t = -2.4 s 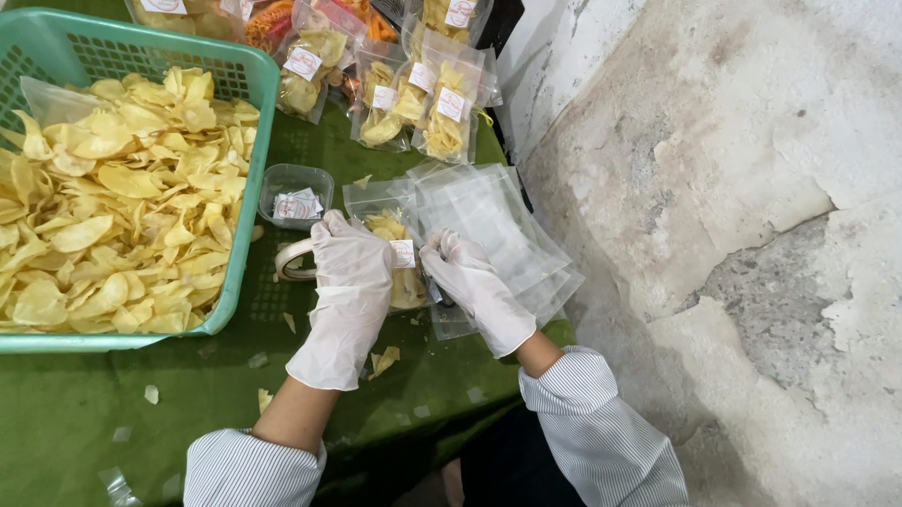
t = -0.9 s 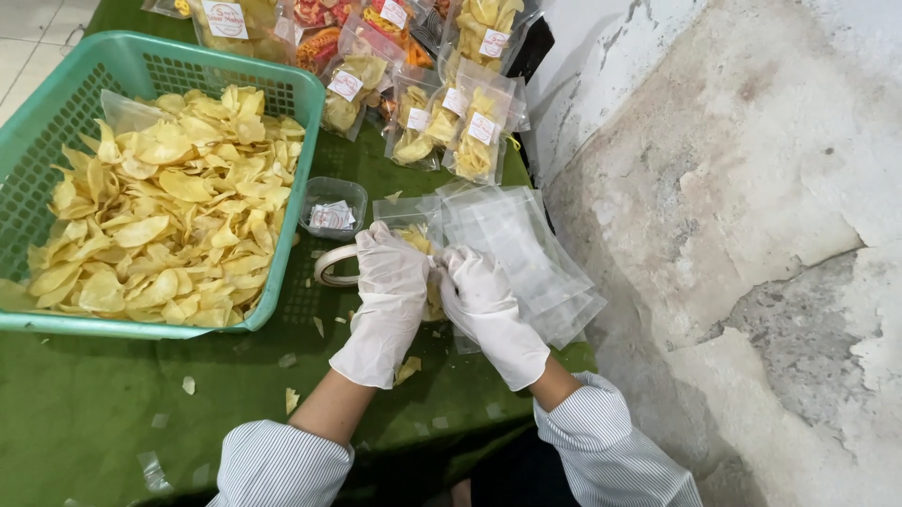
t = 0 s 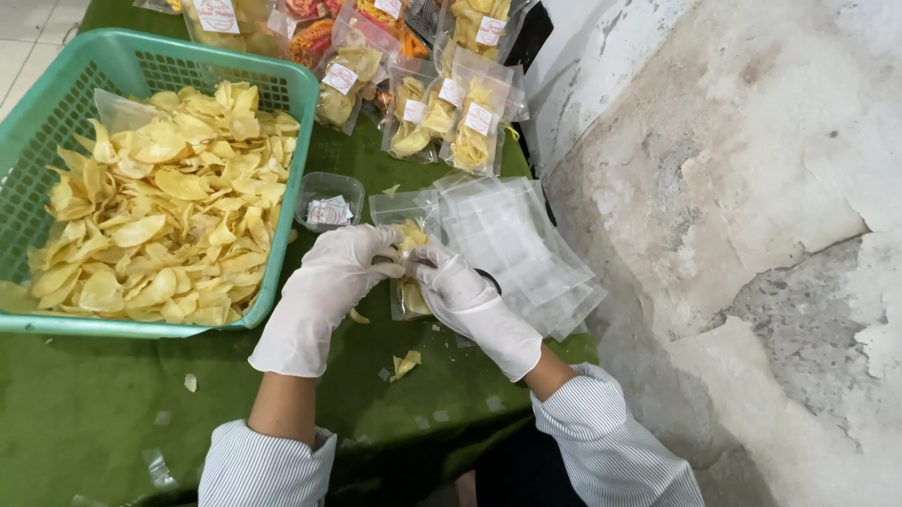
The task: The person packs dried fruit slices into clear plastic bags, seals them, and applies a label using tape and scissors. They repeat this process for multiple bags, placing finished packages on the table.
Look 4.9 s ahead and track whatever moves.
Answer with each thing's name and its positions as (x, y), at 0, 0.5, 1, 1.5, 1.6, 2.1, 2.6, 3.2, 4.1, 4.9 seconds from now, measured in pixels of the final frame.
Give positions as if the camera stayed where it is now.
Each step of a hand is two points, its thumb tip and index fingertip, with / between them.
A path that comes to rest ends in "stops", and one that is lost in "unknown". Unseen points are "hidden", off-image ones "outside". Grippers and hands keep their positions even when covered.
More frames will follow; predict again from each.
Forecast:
black-handled scissors: (479, 279) (479, 279) (479, 279) (462, 294) (461, 293) (467, 274) (466, 257) (467, 256) (440, 341) (427, 334)
left hand: (397, 268)/(403, 253) (404, 258)/(407, 253) (408, 269)/(408, 263) (403, 265)/(402, 265) (405, 263)/(403, 264) (401, 263)/(400, 260) (402, 264)/(401, 259) (398, 261)/(401, 260) (393, 251)/(383, 275) (390, 252)/(379, 273)
right hand: (400, 272)/(399, 262) (403, 267)/(403, 260) (473, 289)/(497, 289) (454, 292)/(490, 288) (454, 297)/(486, 296) (470, 286)/(494, 289) (475, 273)/(495, 274) (471, 277)/(491, 268) (471, 330)/(447, 388) (454, 327)/(423, 376)

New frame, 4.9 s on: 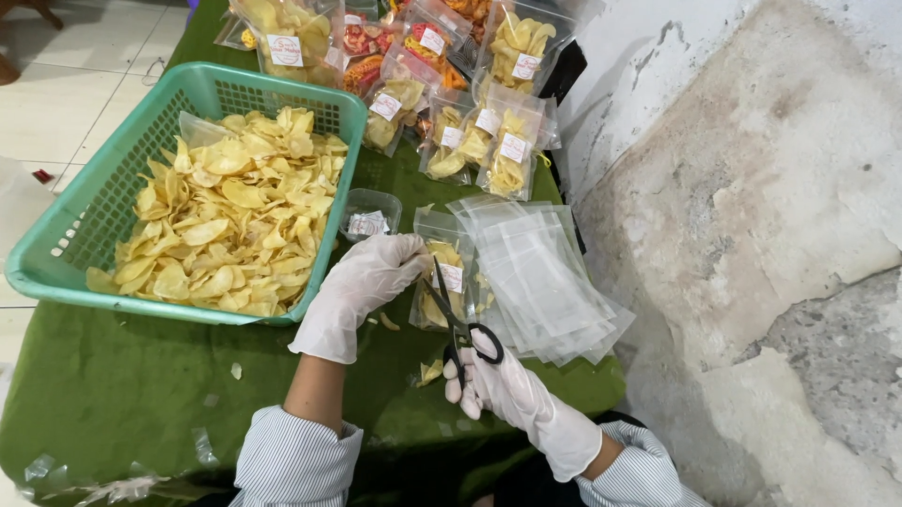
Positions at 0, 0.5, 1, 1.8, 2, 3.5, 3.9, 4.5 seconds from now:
black-handled scissors: (455, 325) (455, 325) (454, 322) (454, 323) (452, 326) (446, 330) (502, 274) (492, 295)
left hand: (423, 256)/(412, 276) (422, 254)/(413, 275) (421, 257)/(415, 278) (424, 249)/(405, 272) (422, 249)/(412, 271) (406, 247)/(396, 261) (376, 260)/(373, 254) (416, 268)/(407, 262)
right hand: (479, 330)/(447, 376) (477, 329)/(446, 375) (476, 329)/(446, 374) (476, 333)/(444, 377) (473, 334)/(443, 380) (456, 345)/(430, 379) (504, 306)/(532, 295) (489, 300)/(494, 308)

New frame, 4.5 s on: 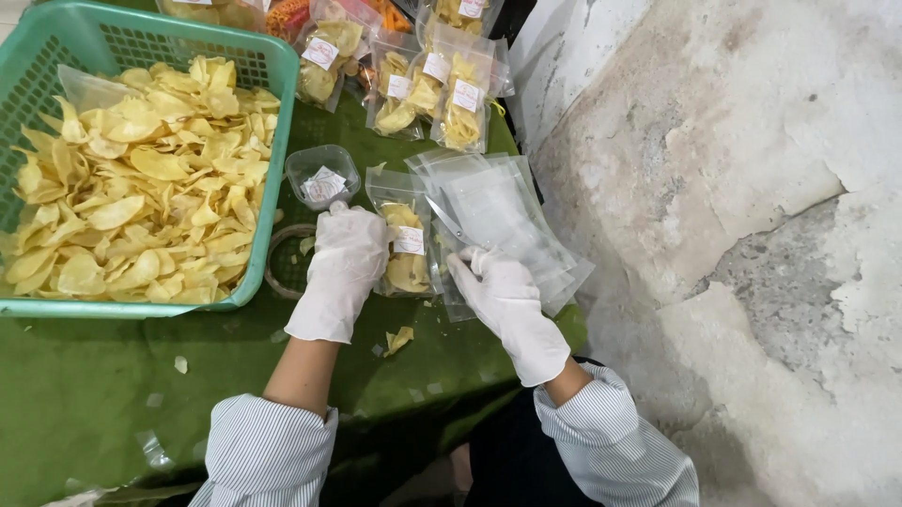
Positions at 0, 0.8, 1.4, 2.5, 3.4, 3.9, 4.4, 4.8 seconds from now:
labeled clear bag of fruit slices: (403, 237) (426, 231) (423, 242) (449, 223) (455, 117) (417, 97) (411, 79) (411, 87)
left hand: (374, 234)/(364, 229) (412, 224)/(392, 247) (424, 239)/(400, 263) (451, 217)/(442, 198) (431, 95)/(429, 109) (410, 136)/(371, 109) (425, 148)/(380, 68) (428, 154)/(373, 86)
right hand: (455, 262)/(461, 270) (427, 229)/(428, 218) (429, 238)/(422, 229) (464, 219)/(456, 224) (466, 124)/(464, 130) (454, 112)/(481, 100) (436, 140)/(454, 87) (453, 142)/(461, 98)

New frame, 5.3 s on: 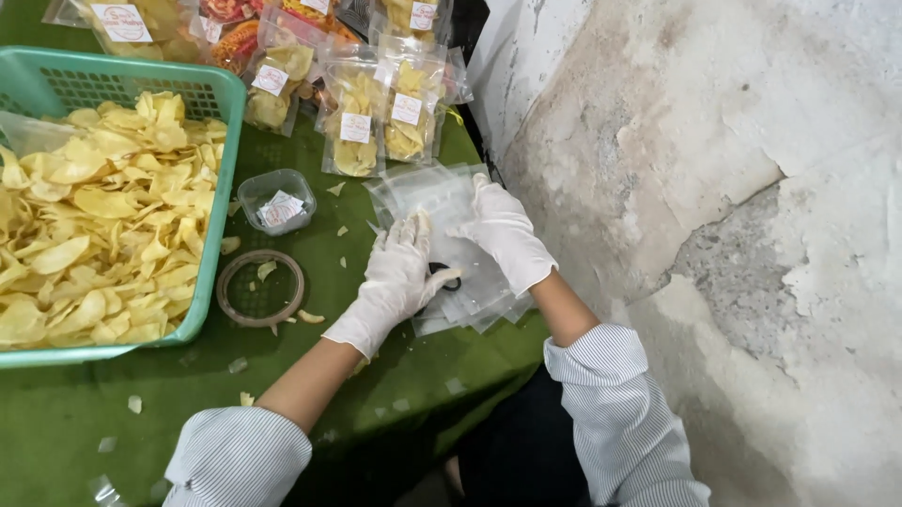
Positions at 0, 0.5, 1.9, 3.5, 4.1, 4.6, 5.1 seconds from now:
clear plastic zip bag: (458, 232) (480, 191) (420, 247) (394, 244) (392, 255) stops
left hand: (457, 270)/(424, 216) (445, 233)/(394, 185) (448, 209)/(392, 164) (409, 201)/(326, 155) (389, 201)/(375, 178) (374, 187)/(361, 203) (376, 197)/(366, 207)
right hand: (451, 230)/(476, 178) (515, 166)/(518, 166) (398, 295)/(390, 251) (432, 227)/(413, 201) (429, 198)/(392, 191) (403, 224)/(390, 213) (406, 234)/(378, 218)

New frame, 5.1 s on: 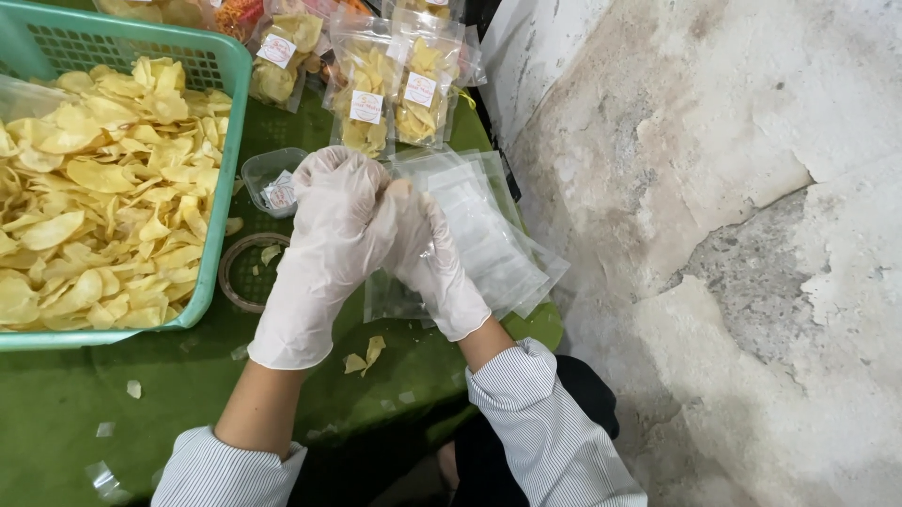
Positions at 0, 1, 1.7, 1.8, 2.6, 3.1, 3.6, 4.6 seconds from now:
small dried fruit slice: hidden hidden (239, 144) (298, 156) (397, 312) stops
left hand: (393, 190)/(382, 201) (141, 168)/(128, 137) (224, 143)/(225, 115) (284, 153)/(288, 122) (223, 94)/(220, 68) (154, 155)/(116, 151) (143, 126)/(102, 117) (354, 139)/(372, 120)
right hand: (413, 226)/(385, 208) (438, 192)/(365, 174) (417, 198)/(343, 186) (416, 199)/(342, 187) (424, 198)/(347, 183) stops

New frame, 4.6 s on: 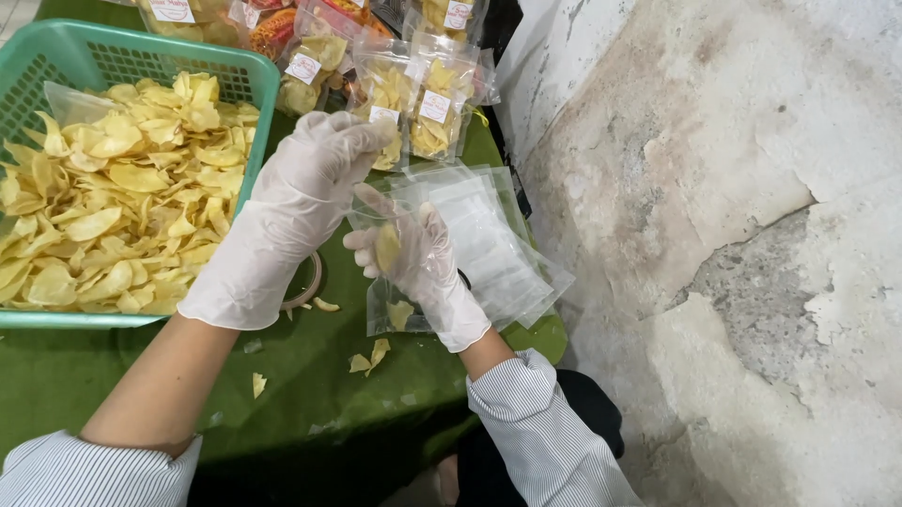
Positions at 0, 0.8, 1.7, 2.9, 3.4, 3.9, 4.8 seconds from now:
clear plastic zip bag: (395, 261) (397, 256) (397, 256) (381, 251) (377, 257) (396, 263) (404, 280)
oval dried fruit slice: (386, 246) (397, 293) (398, 293) (363, 289) (361, 298) (392, 310) (399, 334)
round dried fruit slice: hidden hidden (306, 98) (383, 257) (389, 270) (396, 282) (402, 305)
left hand: (363, 145)/(380, 129) (173, 130)/(143, 107) (295, 102)/(300, 91) (416, 186)/(425, 163) (391, 187)/(413, 163) (415, 196)/(413, 175) (378, 150)/(383, 129)
right hand: (426, 208)/(360, 189) (437, 202)/(368, 184) (438, 203)/(367, 186) (410, 221)/(364, 206) (364, 269)/(376, 191) (463, 233)/(378, 215) (445, 201)/(379, 196)

